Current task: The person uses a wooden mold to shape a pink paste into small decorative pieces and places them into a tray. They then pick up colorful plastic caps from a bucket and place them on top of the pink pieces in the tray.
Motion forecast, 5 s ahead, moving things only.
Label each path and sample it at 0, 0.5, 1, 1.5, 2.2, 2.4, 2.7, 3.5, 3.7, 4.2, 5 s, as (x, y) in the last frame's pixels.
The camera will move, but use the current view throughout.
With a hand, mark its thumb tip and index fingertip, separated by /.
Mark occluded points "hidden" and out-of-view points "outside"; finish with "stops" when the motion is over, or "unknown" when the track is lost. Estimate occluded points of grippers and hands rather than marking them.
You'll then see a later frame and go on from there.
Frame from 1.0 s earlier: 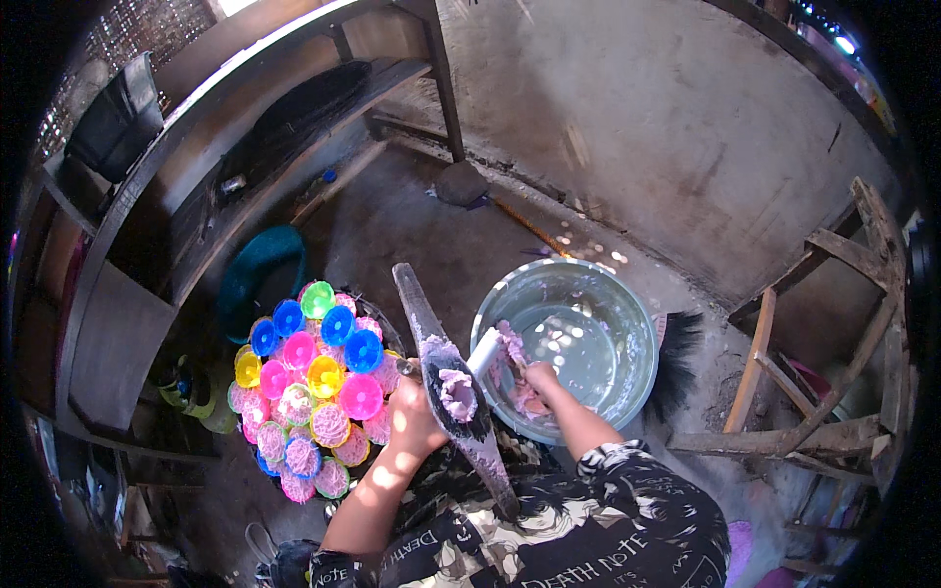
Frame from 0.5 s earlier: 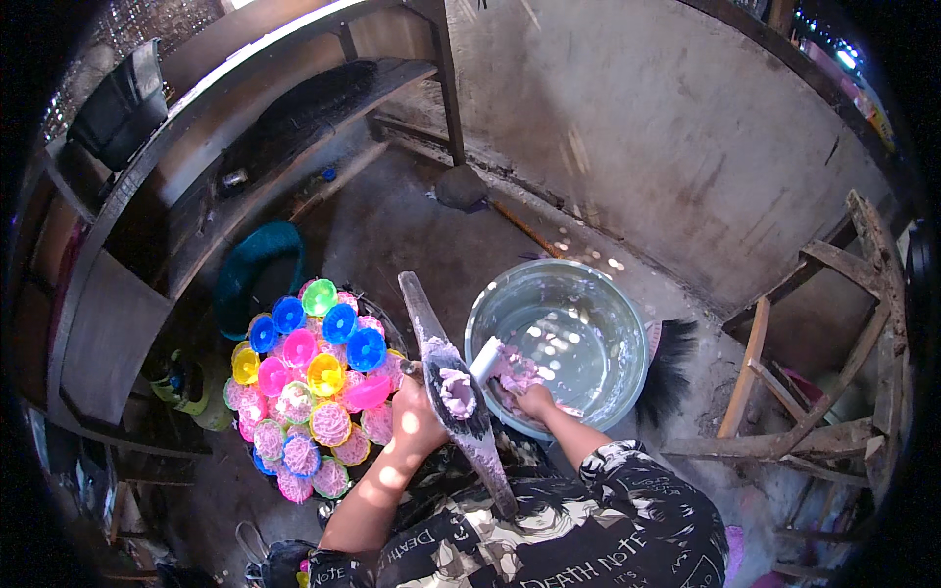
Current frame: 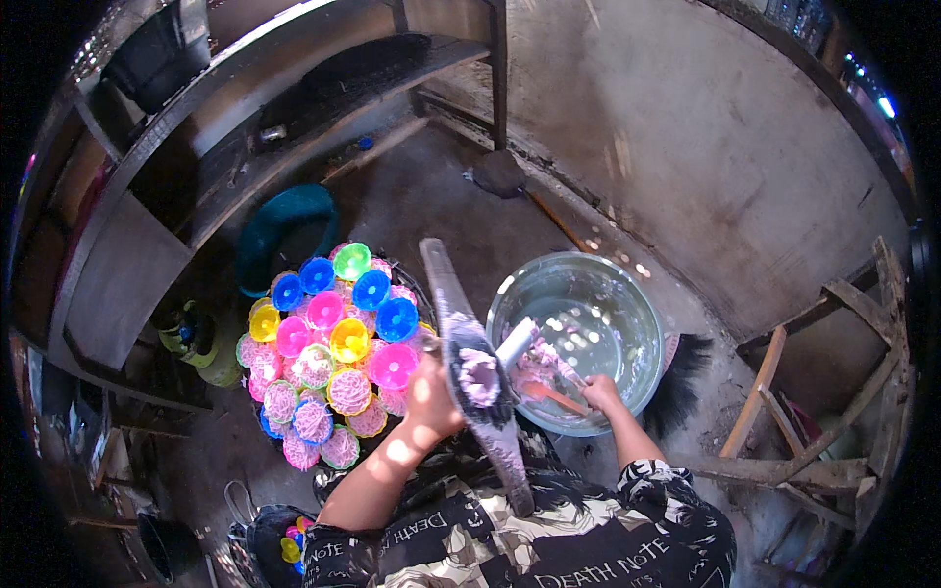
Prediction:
wooden press mold with round hole: (478, 376) (267, 485) (210, 535) (204, 540) (206, 537) (210, 534) (209, 544) (263, 529) (264, 544) (259, 524) (264, 532)
wooden plunger with white cylinder: (513, 344) (401, 407) (354, 457) (334, 464) (339, 458) (343, 455) (333, 459) (302, 525) (285, 534) (285, 518) (293, 523)
flat wooden spatula: (568, 372) (543, 373) (547, 378) (559, 379) (579, 381) (563, 381) (557, 364) (388, 452) (277, 479) (248, 534) (265, 516)
lump of pink paste: (540, 357) (517, 351) (519, 352) (522, 358) (534, 363) (530, 361) (533, 345) (312, 447) (254, 530) (216, 557) (230, 563)
left hand: (484, 385)/(480, 369) (352, 482)/(310, 443) (281, 544)/(244, 498) (273, 554)/(237, 509) (276, 555)/(235, 499) (280, 550)/(240, 501) (280, 553)/(235, 506) (280, 534)/(242, 496) (273, 540)/(242, 507) (260, 526)/(234, 498) (271, 529)/(251, 503)
right hand: (583, 391)/(582, 390) (549, 388)/(555, 386) (557, 395)/(554, 396) (563, 396)/(572, 391) (595, 391)/(595, 385) (575, 388)/(578, 384) (565, 371)/(568, 369) (426, 465)/(414, 469) (305, 471)/(279, 446) (262, 533)/(236, 532) (279, 511)/(263, 505)

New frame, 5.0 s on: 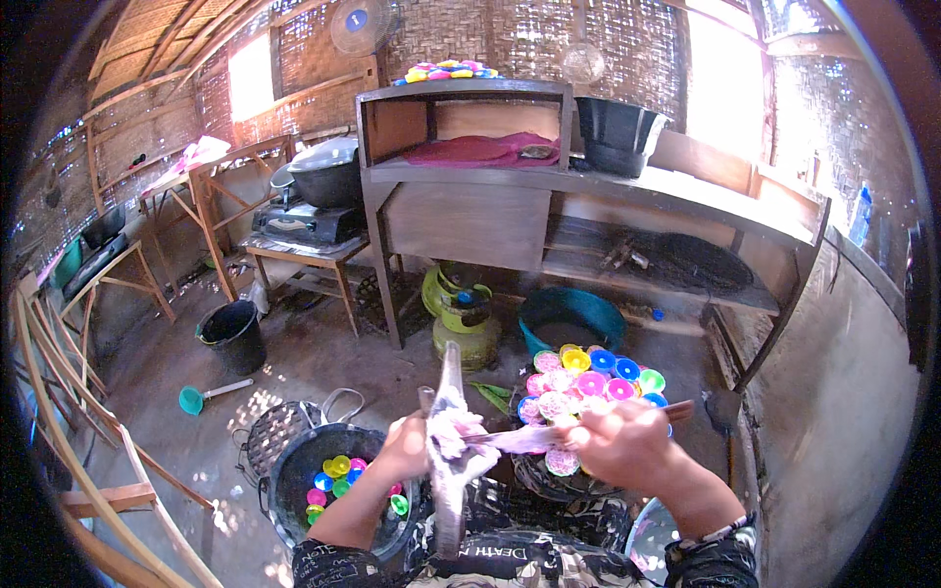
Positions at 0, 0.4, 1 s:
wooden press mold with round hole: (447, 445) (430, 430) (467, 437)
wooden plunger with white cylinder: (479, 463) (482, 459) (437, 401)
lump of pink paste: (451, 429) (440, 417) (481, 429)
left hand: (462, 450)/(465, 424) (442, 430)/(449, 417) (466, 441)/(472, 421)

